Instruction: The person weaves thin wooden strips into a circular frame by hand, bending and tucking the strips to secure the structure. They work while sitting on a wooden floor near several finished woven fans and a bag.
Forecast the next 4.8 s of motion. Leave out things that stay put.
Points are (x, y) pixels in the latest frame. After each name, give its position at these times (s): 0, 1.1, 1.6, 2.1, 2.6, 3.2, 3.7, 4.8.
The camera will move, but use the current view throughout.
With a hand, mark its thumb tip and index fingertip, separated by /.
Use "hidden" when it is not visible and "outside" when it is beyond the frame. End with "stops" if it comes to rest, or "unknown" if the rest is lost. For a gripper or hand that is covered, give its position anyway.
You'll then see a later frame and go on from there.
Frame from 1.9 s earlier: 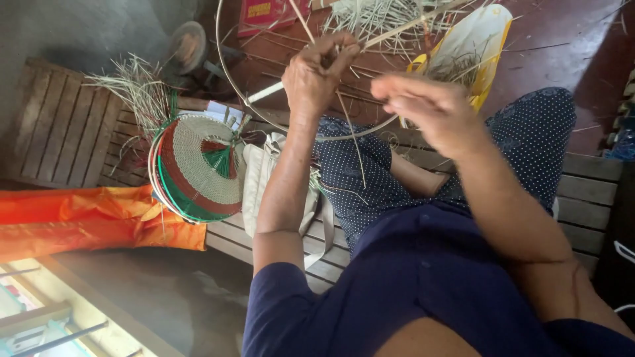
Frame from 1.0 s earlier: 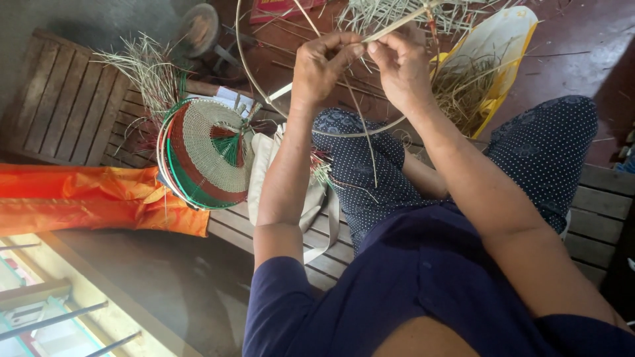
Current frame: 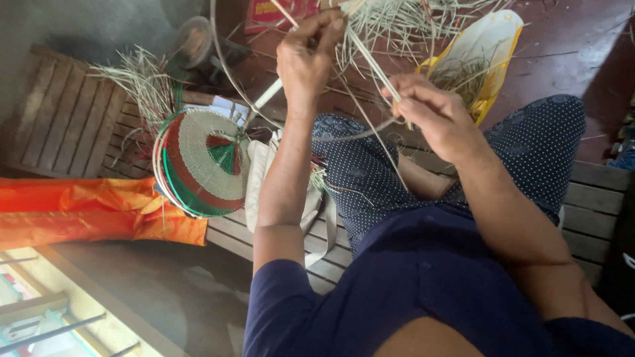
bamboo hoop fan frame with handle stick: (316, 55) (357, 75) (359, 75) (359, 72) (352, 68) (352, 75) stops
long pale weaving strip: (377, 71) (388, 161) (390, 163) (392, 157) (415, 148) (374, 22) (412, 19) (399, 66)
thin bamboo cross strip: (349, 91) (368, 106) (367, 105) (368, 106) (368, 109) (356, 102) (357, 102) (354, 109)
left hand: (340, 23)/(338, 14) (378, 69)/(379, 58) (373, 74)/(375, 77) (377, 73)/(379, 59) (369, 65)/(370, 59) (370, 67)/(372, 71) (375, 71)/(377, 70) (363, 64)/(369, 52)
right hand: (401, 108)/(396, 120) (383, 85)/(377, 75) (391, 67)/(386, 66) (387, 72)/(379, 73) (385, 63)/(371, 56) (628, 10)/outside (388, 65)/(370, 54) (407, 60)/(402, 60)

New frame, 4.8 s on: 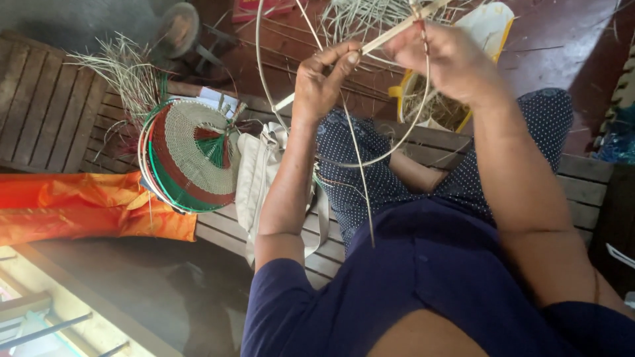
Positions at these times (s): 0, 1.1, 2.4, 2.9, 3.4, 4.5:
bamboo hoop fan frame with handle stick: (344, 69) (328, 71) (354, 71) (318, 78) (349, 119) (393, 133)
long pale weaving strip: (389, 61) (372, 85) (521, 82) (377, 18) (462, 64) (541, 140)
thin bamboo cross strip: (344, 104) (339, 37) (355, 91) (315, 91) (393, 111) (481, 147)
left hand: (354, 59)/(360, 47) (363, 76)/(356, 72) (343, 51)/(356, 43) (337, 44)/(336, 46) (334, 83)/(336, 91) (391, 110)/(392, 108)
right hand: (397, 56)/(392, 56) (383, 76)/(388, 85) (404, 46)/(404, 55) (401, 35)/(398, 44) (524, 51)/(515, 38) (404, 123)/(394, 95)

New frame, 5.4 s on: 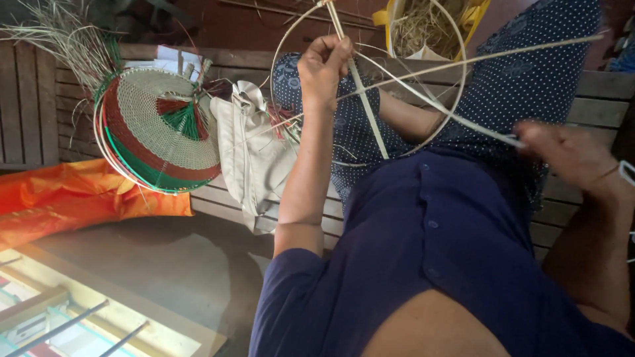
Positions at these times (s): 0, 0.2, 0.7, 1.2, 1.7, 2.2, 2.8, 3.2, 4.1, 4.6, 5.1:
bamboo hoop fan frame with handle stick: (367, 79) (380, 81) (384, 83) (380, 84) (383, 81) (381, 83) (380, 81) (378, 82) (382, 79) (372, 78) (370, 81)
long pale weaving strip: (446, 111) (453, 103) (464, 94) (473, 97) (493, 102) (505, 92) (489, 83) (496, 66) (522, 27) (511, 34) (510, 34)
thin bamboo cross strip: (407, 76) (418, 89) (426, 82) (402, 88) (398, 90) (400, 88) (372, 96) (371, 95) (387, 90) (352, 104) (350, 104)
left hand: (346, 42)/(345, 46) (363, 50)/(363, 53) (375, 52)/(374, 52) (373, 47)/(373, 47) (343, 28)/(380, 44) (346, 30)/(374, 47) (347, 32)/(364, 48) (348, 33)/(360, 51) (345, 40)/(346, 34) (258, 141)/(264, 121) (256, 87)/(244, 77)
right hand: (531, 129)/(520, 129) (549, 88)/(538, 78) (550, 11)/outside (407, 5)/outside (388, 28)/(370, 21) (380, 34)/(375, 29) (373, 65)/(378, 42) (386, 63)/(387, 61) (374, 25)/(376, 33) (369, 23)/(370, 34) (361, 34)/(365, 40)

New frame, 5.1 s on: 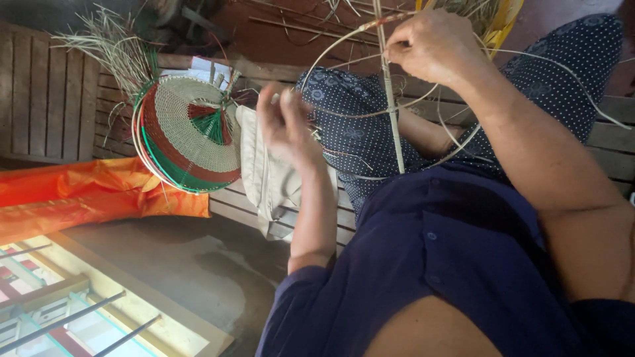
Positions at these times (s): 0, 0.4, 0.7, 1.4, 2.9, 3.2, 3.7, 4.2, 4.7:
bamboo hoop fan frame with handle stick: (392, 94) (398, 92) (403, 90) (397, 91) (400, 95) (401, 93) (402, 96) (406, 98) (412, 106)
long pale weaving strip: (531, 56) (534, 53) (542, 54) (543, 50) (550, 38) (536, 52) (535, 53) (536, 74) (543, 76)
thin bamboo cross strip: (372, 115) (393, 108) (397, 104) (393, 103) (399, 109) (400, 109) (400, 112) (403, 118) (407, 129)
left hand: (286, 94)/(276, 86) (386, 34)/(392, 13) (383, 45)/(395, 23) (367, 44)/(385, 29) (392, 49)/(395, 47) (397, 49)/(397, 51) (395, 55)/(398, 52) (393, 68)/(395, 66) (398, 84)/(405, 68)
right hand: (386, 50)/(390, 57) (387, 46)/(396, 50) (388, 44)/(396, 56) (385, 41)/(392, 21) (412, 49)/(420, 50) (406, 50)/(413, 38) (404, 44)/(409, 43) (405, 50)/(420, 53) (406, 58)/(438, 77)

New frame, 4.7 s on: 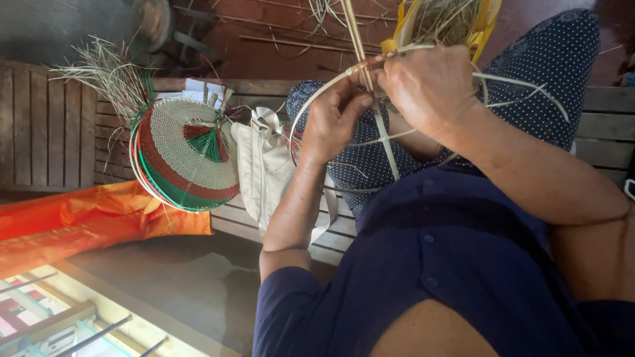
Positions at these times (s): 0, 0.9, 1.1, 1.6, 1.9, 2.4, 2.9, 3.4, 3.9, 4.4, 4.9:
bamboo hoop fan frame with handle stick: (387, 117) (375, 117) (372, 118) (374, 114) (375, 113) (372, 114) (373, 115) (379, 118) (379, 131) (376, 133) (379, 127)
long pale weaving strip: (506, 80) (512, 116) (376, 77) (384, 75) (343, 129) (340, 123) (384, 124) (402, 112) (428, 101) (408, 86) (414, 29)
thin bamboo cross strip: (384, 139) (373, 131) (373, 130) (370, 130) (363, 132) (361, 133) (369, 132) (376, 133) (374, 140) (372, 141) (372, 136)
left hand: (370, 98)/(375, 82) (349, 84)/(353, 86) (349, 84)/(354, 84) (353, 82)/(358, 79) (352, 80)/(358, 84) (347, 79)/(354, 80) (347, 82)/(357, 79) (360, 87)/(364, 87) (361, 95)/(370, 92) (358, 96)/(360, 103) (361, 89)/(366, 86)
right hand: (377, 72)/(409, 87) (399, 93)/(383, 78) (386, 73)/(383, 64) (379, 109)/(370, 101) (356, 100)/(358, 92) (339, 101)/(340, 94) (350, 85)/(360, 85) (366, 64)/(370, 62) (452, 27)/(455, 9) (373, 77)/(367, 78) outside

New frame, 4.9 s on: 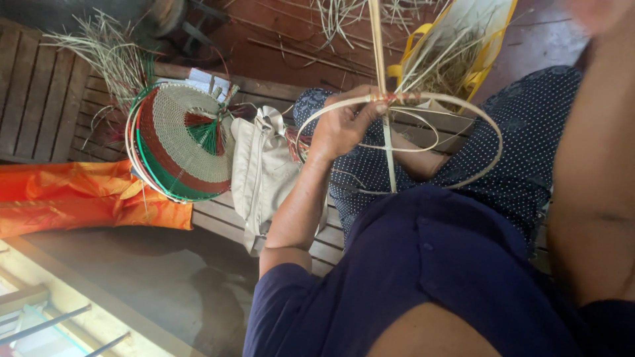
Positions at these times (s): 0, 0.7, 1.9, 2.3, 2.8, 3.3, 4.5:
bamboo hoop fan frame with handle stick: (399, 142) (414, 142) (439, 141) (443, 130) (444, 124) (446, 127) (463, 137)
long pale weaving strip: (437, 60) (488, 51) (514, 60) (458, 89) (423, 100) (426, 101) (537, 36)
thin bamboo cross strip: (391, 149) (412, 140) (439, 145) (435, 133) (439, 129) (444, 128) (474, 153)
left hand: (388, 103)/(392, 102) (392, 100)/(399, 95) (437, 101)/(447, 90) (437, 80)/(438, 79) (440, 75)/(452, 67) (439, 76)/(457, 42) (500, 109)/(503, 114)
right hand: outside (469, 69)/(465, 61) (433, 83)/(428, 82) (482, 67)/(479, 61) (452, 107)/(437, 82) (436, 80)/(443, 71) outside

